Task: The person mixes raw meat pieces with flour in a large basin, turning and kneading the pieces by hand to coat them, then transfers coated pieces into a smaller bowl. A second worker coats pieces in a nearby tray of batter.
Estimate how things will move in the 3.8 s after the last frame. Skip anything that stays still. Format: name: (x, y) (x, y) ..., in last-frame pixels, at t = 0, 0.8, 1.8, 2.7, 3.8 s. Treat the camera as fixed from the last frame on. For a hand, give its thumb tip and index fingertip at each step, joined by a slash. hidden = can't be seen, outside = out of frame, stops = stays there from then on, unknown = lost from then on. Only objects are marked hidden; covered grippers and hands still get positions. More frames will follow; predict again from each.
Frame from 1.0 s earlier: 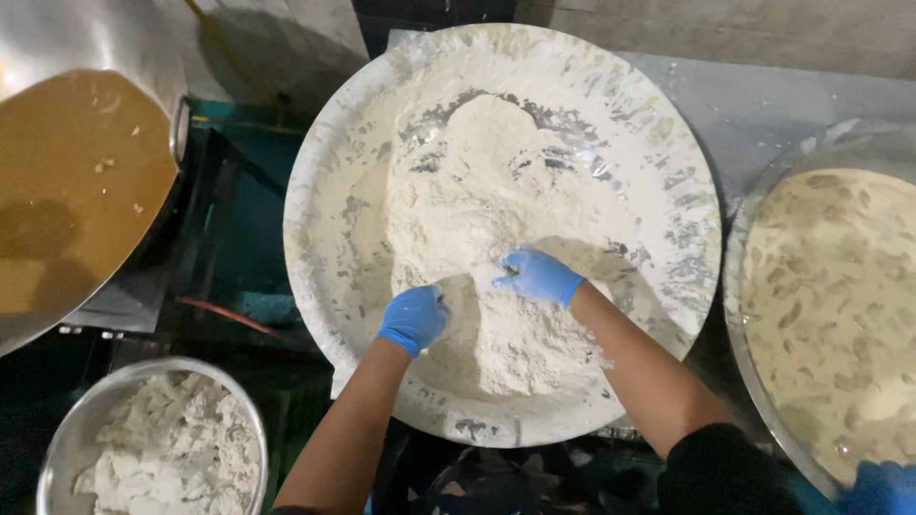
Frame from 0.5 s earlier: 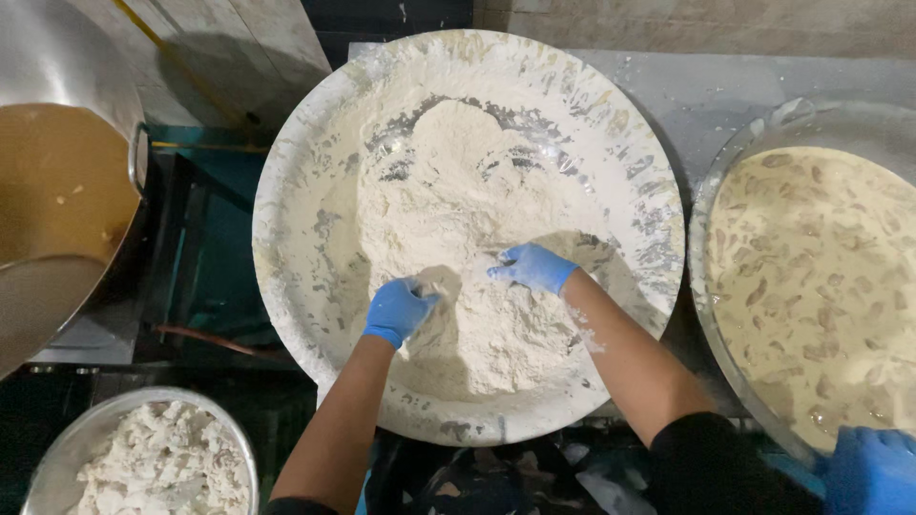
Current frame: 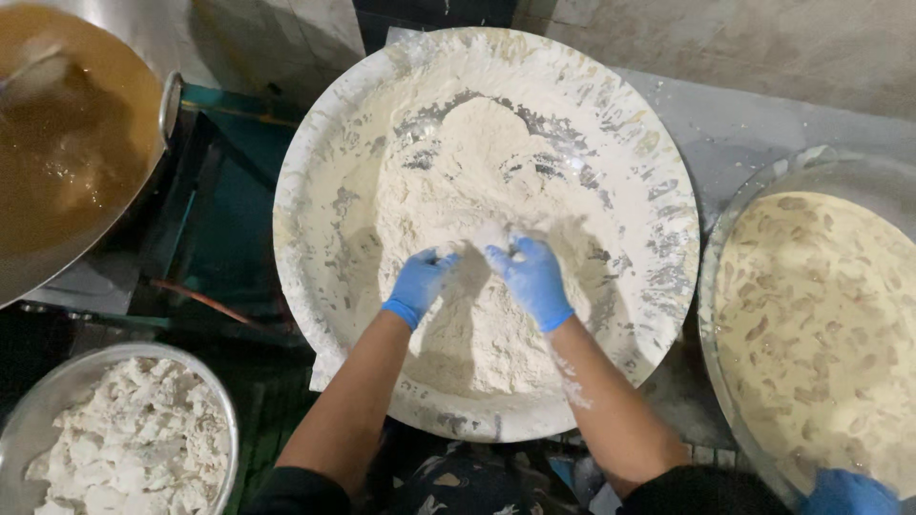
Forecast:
flour-coated meat piece: (491, 237) (543, 264) (538, 272) (551, 245) (187, 444)
left hand: (456, 258)/(454, 263) (448, 311)/(439, 300) (470, 300)/(467, 303) (513, 255)/(505, 263) (180, 470)/(194, 488)
right hand: (491, 257)/(501, 244) (549, 277)/(557, 283) (551, 283)/(550, 277) (550, 259)/(564, 268) (184, 452)/(193, 441)

